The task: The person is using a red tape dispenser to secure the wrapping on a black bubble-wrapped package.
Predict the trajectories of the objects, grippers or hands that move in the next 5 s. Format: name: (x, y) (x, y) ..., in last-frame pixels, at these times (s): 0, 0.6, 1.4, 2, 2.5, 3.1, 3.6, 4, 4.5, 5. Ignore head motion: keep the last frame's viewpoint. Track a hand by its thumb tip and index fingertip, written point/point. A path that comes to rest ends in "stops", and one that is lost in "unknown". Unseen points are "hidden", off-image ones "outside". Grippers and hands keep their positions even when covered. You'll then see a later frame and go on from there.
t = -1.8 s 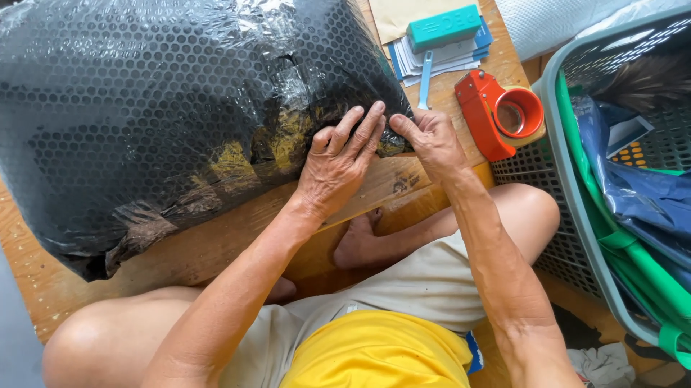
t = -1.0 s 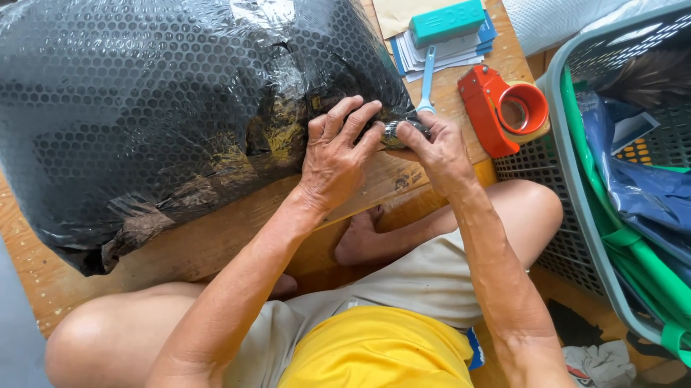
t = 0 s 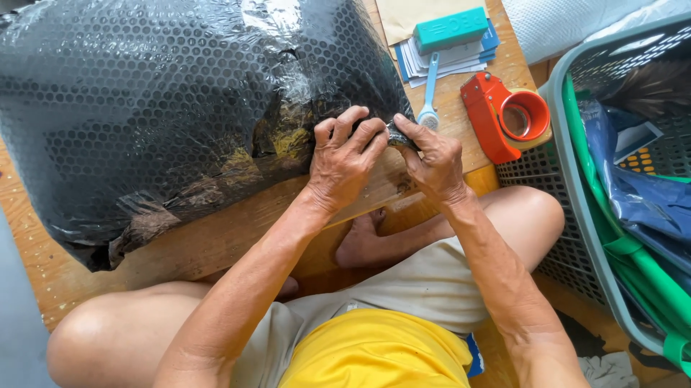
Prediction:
black bubble-wrapped package: (192, 106) (190, 103) (172, 138) stops
red tape dispenser: (504, 116) (504, 116) (515, 115) (390, 267) (335, 281) (331, 287) (344, 265) (485, 159) (433, 151) (433, 151)
piece of brown tape: hidden hidden hidden hidden hidden hidden hidden (307, 265) (296, 266) (237, 270)
left hand: (383, 134)/(386, 136) (386, 134)/(393, 128) (280, 241)/(265, 221) (308, 236)/(347, 223) (313, 239)/(320, 227) (293, 230)/(292, 214) (397, 350)/(407, 343) (268, 287)/(285, 225) (229, 284)/(267, 227) (185, 332)/(211, 250)
right hand: (394, 142)/(395, 117) (400, 144)/(402, 125) (492, 130)/(522, 134) (399, 286)/(396, 258) (344, 296)/(350, 281) (339, 295)/(354, 294) (355, 267)/(367, 275) (475, 172)/(503, 181) (373, 222)/(375, 206) (267, 261)/(261, 245)

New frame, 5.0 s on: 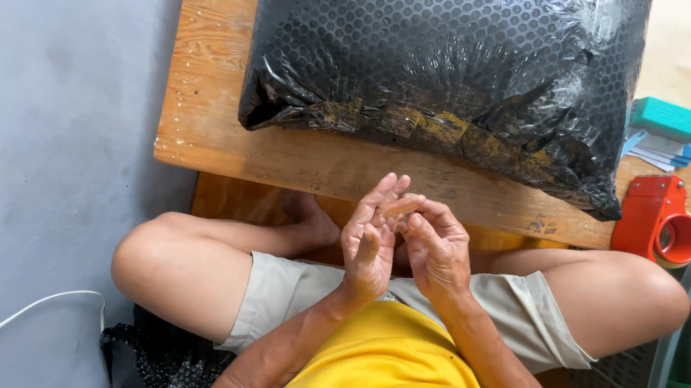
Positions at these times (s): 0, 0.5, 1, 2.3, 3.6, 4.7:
black bubble-wrapped package: (453, 63) (453, 63) (453, 63) (438, 45) (463, 29) (452, 39)
piece of brown tape: (399, 208) (374, 205) (470, 186) (283, 136) hidden hidden
left hand: (367, 232)/(392, 177) (316, 223)/(360, 169) (281, 164)/(250, 148) (282, 116)/(279, 119) (290, 122)/(275, 94) (266, 116)/(273, 113)
right hand: (412, 217)/(414, 200) (398, 206)/(392, 195) (489, 200)/(502, 196) (290, 130)/(285, 116) (292, 114)/(300, 110) (284, 109)/(298, 111)

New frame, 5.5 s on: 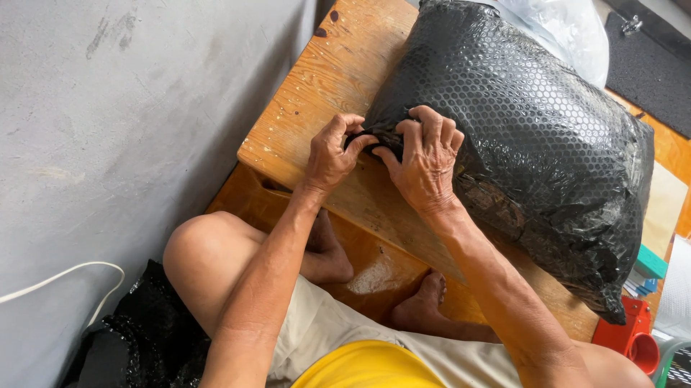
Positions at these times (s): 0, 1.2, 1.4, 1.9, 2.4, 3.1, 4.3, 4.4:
black bubble-wrapped package: (518, 140) (515, 138) (515, 139) (514, 137) (514, 136) (519, 143) (525, 154) (527, 155)
left hand: (375, 138)/(364, 121) (369, 123)/(366, 125) (363, 125)/(366, 129) (379, 119)/(360, 127) (362, 110)/(354, 124) (376, 128)/(359, 130) (373, 136)/(370, 108) (373, 140)/(362, 103)
right hand: (374, 149)/(401, 130) (384, 132)/(413, 106) (380, 128)/(405, 107) (389, 136)/(408, 102) (383, 138)/(402, 105) (373, 162)/(399, 107) (576, 178)/(621, 156) (576, 177)/(623, 158)

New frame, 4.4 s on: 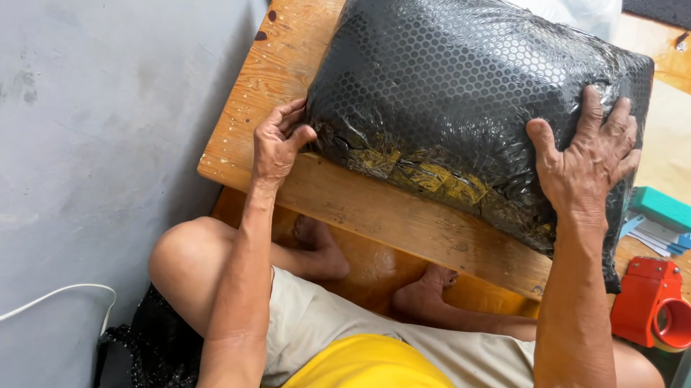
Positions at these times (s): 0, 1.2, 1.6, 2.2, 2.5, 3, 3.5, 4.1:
black bubble-wrapped package: (473, 113) (469, 120) (462, 121) (463, 116) (462, 115) (468, 124) (456, 135) (456, 135)
left hand: (316, 135)/(304, 100) (302, 153)/(285, 121) (351, 150)/(311, 111) (358, 156)/(357, 151) (357, 150)/(352, 153) (387, 101)/(390, 34) (430, 60)/(418, 5) (451, 5)/outside
right hand: (534, 124)/(590, 89) (532, 132)/(580, 96) (522, 132)/(570, 99) (542, 138)/(561, 105) (501, 165)/(555, 112) (582, 144)/(589, 107) (556, 128)/(582, 114) (551, 86)/(550, 54)

